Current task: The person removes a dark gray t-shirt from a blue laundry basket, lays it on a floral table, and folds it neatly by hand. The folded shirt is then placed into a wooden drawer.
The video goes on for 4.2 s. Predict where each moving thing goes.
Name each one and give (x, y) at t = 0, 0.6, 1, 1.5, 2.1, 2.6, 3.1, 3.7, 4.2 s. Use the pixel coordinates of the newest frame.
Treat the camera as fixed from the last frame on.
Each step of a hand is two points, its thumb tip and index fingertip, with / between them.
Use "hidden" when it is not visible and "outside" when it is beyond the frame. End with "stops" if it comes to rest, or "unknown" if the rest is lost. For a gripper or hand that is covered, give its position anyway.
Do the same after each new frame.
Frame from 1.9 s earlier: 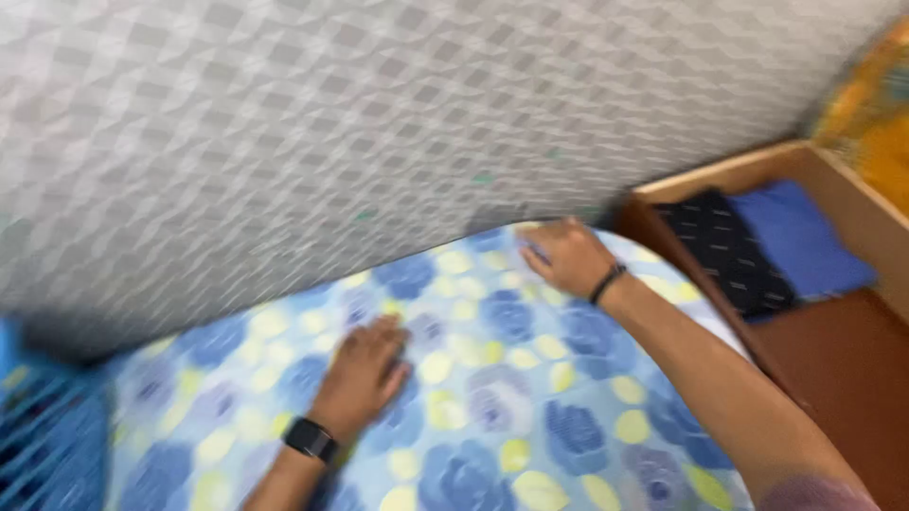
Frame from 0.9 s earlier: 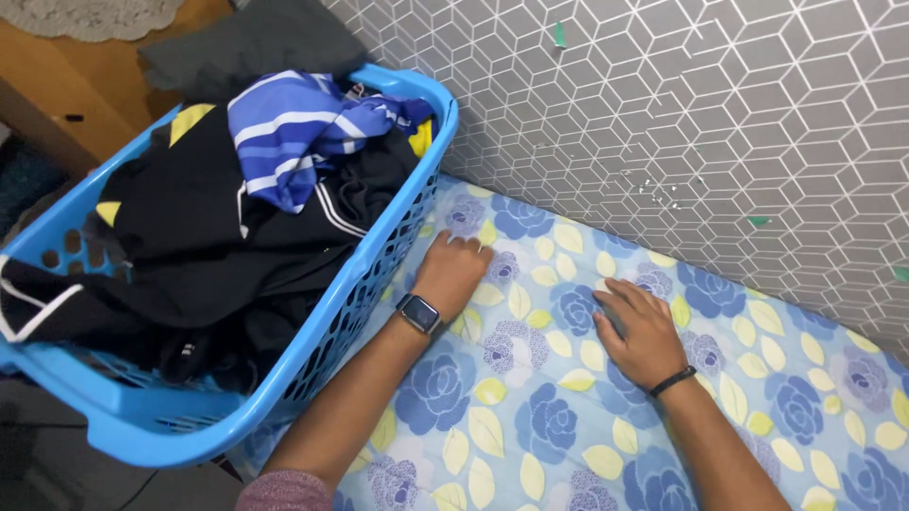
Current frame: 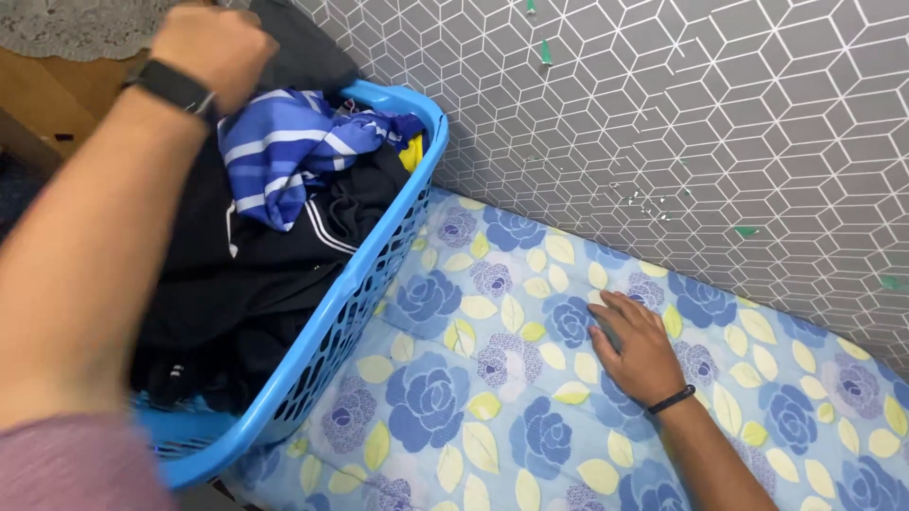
dark gray t-shirt: (295, 54) (278, 45) (327, 37) (655, 258) (623, 371) (756, 311) (711, 378) (890, 407) (890, 328)
left hand: (253, 52)/(256, 68) (251, 69)/(259, 62) (291, 26)/(291, 20) (605, 219)/(618, 213) (618, 357)/(643, 311) (613, 292)/(607, 277) (569, 364)/(548, 319) (669, 321)/(660, 314) (724, 171)/(688, 181)
right hand: (594, 333)/(590, 309) (593, 331)/(589, 307) (594, 333)/(591, 310) (586, 361)/(637, 305) (620, 357)/(635, 313) outside (847, 394)/(842, 387) outside outside

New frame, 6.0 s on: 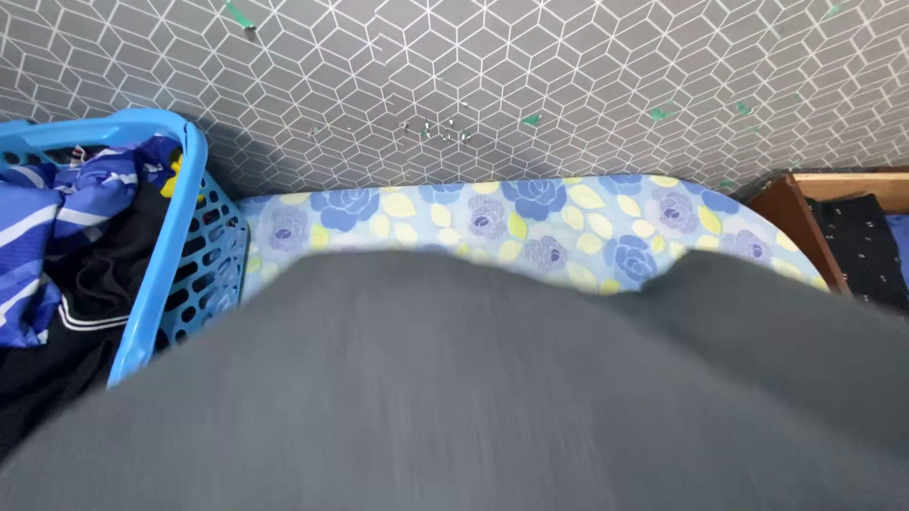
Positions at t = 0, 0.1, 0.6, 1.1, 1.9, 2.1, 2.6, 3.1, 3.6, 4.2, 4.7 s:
dark gray t-shirt: (469, 390) (486, 432) (489, 317) (499, 321) (493, 390) (504, 379) (492, 364) (500, 363) (501, 360) (503, 349) (499, 348)
left hand: (107, 355)/(89, 306) (177, 319)/(143, 272) (345, 232)/(311, 210) (322, 335)/(301, 340) (343, 232)/(303, 222) (340, 228)/(319, 219) (302, 226)/(285, 216) (304, 220)/(286, 237) (320, 218)/(306, 207) (515, 205)/(512, 197) (490, 200)/(469, 198)
right hand: (808, 376)/(854, 227) (603, 369)/(697, 186) (669, 226)/(691, 199) (744, 364)/(738, 354) (666, 331)/(641, 311) (690, 256)/(667, 246) (650, 223)/(683, 221) (679, 211)/(691, 209) (683, 211)/(696, 194) (648, 162)/(679, 142) (662, 203)/(671, 187)

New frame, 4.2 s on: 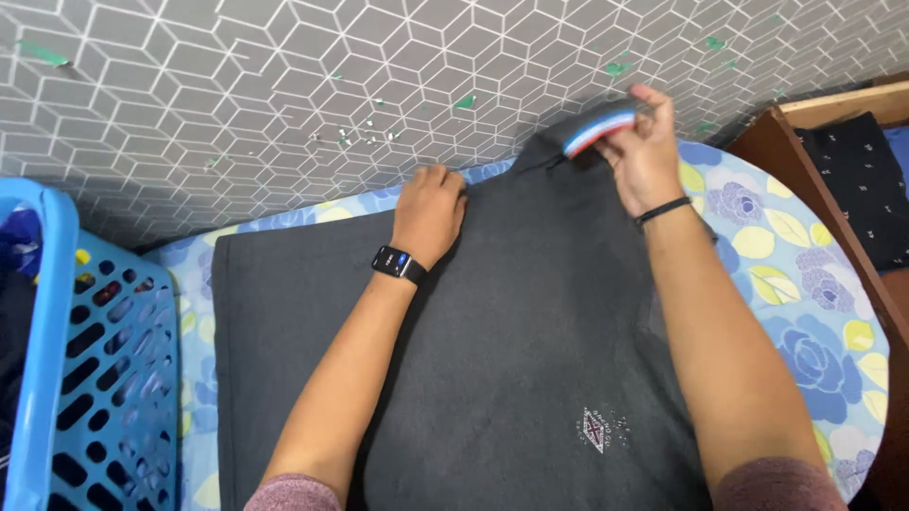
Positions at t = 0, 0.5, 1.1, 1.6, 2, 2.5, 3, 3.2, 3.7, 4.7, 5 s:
dark gray t-shirt: (476, 362) (473, 359) (469, 361) (467, 374) (477, 377) (473, 373) (481, 367) (476, 367) (479, 361) (498, 411) (494, 411)
left hand: (461, 198)/(457, 189) (430, 200)/(407, 201) (250, 207)/(241, 225) (410, 269)/(382, 231) (378, 279)/(362, 238) (234, 274)/(185, 270) (210, 260)/(193, 259) (253, 245)/(245, 232) (280, 237)/(284, 221) (258, 417)/(246, 400) (287, 389)/(250, 393)
right hand: (602, 122)/(634, 92) (628, 162)/(634, 143) (639, 158)/(639, 135) (566, 216)/(577, 160) (625, 225)/(644, 186) (651, 210)/(699, 206) (675, 199)/(697, 200) (650, 173)/(659, 147) (629, 143)/(634, 131) (748, 339)/(751, 347) (736, 333)/(743, 333)

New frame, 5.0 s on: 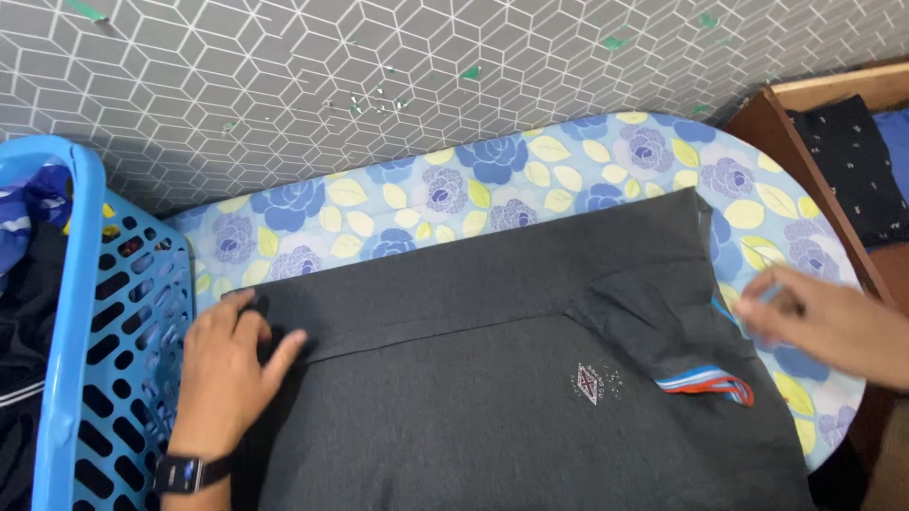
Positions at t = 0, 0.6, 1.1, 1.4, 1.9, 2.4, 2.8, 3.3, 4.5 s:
dark gray t-shirt: (497, 376) (492, 373) (483, 314) (482, 307) (474, 313) (474, 313) (474, 313) (474, 293) (476, 289)
left hand: (301, 341)/(265, 343) (303, 264)/(287, 274) (273, 198)/(258, 232) (254, 189)/(235, 210) (418, 211)/(403, 183) (330, 246)/(279, 220) (370, 237)/(365, 203) (639, 298)/(606, 258) (597, 223)/(583, 239)
right hand: (737, 304)/(743, 306) (670, 181)/(685, 180) (658, 120)/(678, 120) (653, 124)/(673, 122) (471, 211)/(461, 179) (572, 178)/(581, 143) (643, 171)/(650, 143) (642, 194)/(643, 179) (671, 233)/(667, 214)

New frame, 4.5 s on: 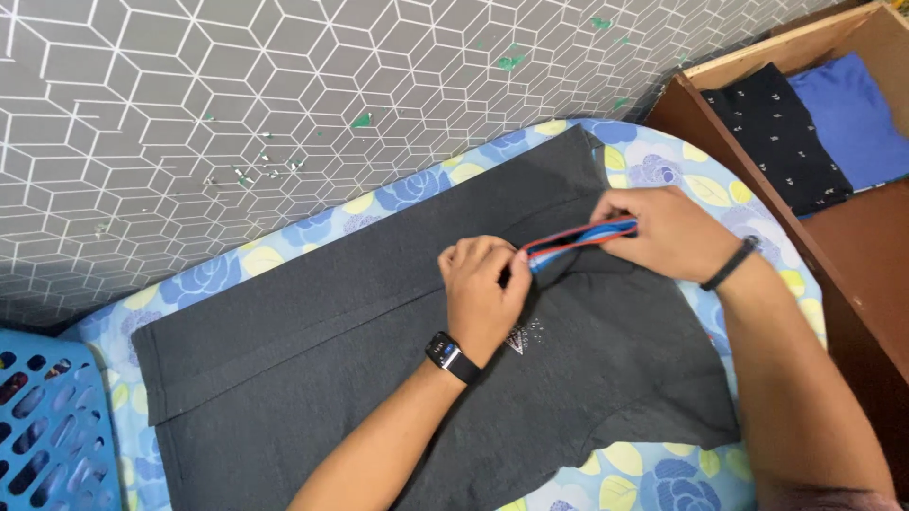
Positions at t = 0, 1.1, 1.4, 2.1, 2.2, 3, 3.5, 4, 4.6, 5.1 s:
dark gray t-shirt: (419, 348) (413, 356) (417, 354) (427, 366) (430, 365) (436, 363) (410, 334) (409, 343) (411, 345) (389, 331)
left hand: (521, 255)/(513, 273) (480, 215)/(482, 188) (529, 247)/(524, 209) (378, 301)/(356, 262) (293, 308)/(277, 278) (167, 296)/(169, 316) (133, 264)/(124, 289) (307, 353)/(288, 309) outside outside
right hand: (598, 246)/(590, 227) (571, 179)/(586, 177) (523, 234)/(513, 201) (561, 166)/(584, 131) (556, 162)/(592, 137) (545, 164)/(572, 114) (537, 138)/(553, 89) (521, 262)/(508, 217) (669, 366)/(678, 322) (697, 284)/(692, 280)

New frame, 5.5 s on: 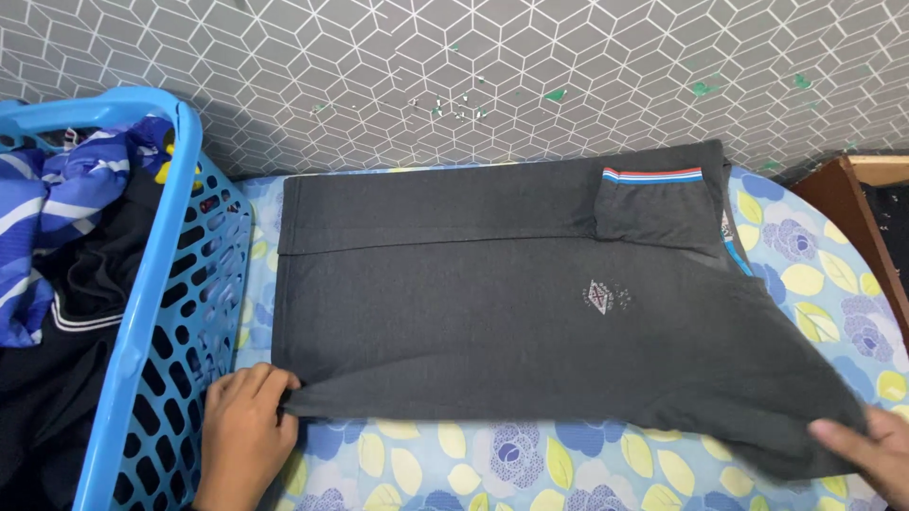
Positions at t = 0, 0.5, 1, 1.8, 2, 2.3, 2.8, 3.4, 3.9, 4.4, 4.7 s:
dark gray t-shirt: (511, 291) (511, 293) (517, 243) (518, 237) (523, 234) (516, 234) (513, 234) (516, 229) (511, 232) stops
left hand: (284, 409)/(294, 394) (283, 435)/(281, 423) (263, 260)/(265, 249) (305, 222)/(285, 208) (301, 242)/(288, 210) (305, 245)/(294, 215) (449, 284)/(455, 257) (375, 237)/(373, 209) (311, 232)/(302, 210) (309, 264)/(284, 254) (422, 318)/(423, 283)
right hand: (814, 427)/(799, 413) (825, 424)/(803, 413) (782, 215)/(753, 227) (736, 188)/(711, 200) (737, 193)/(714, 203) (758, 177)/(734, 163) (725, 220)/(732, 212) (718, 219)/(737, 223) (720, 216)/(741, 226) (729, 216)/(763, 233) (726, 215)/(724, 214)

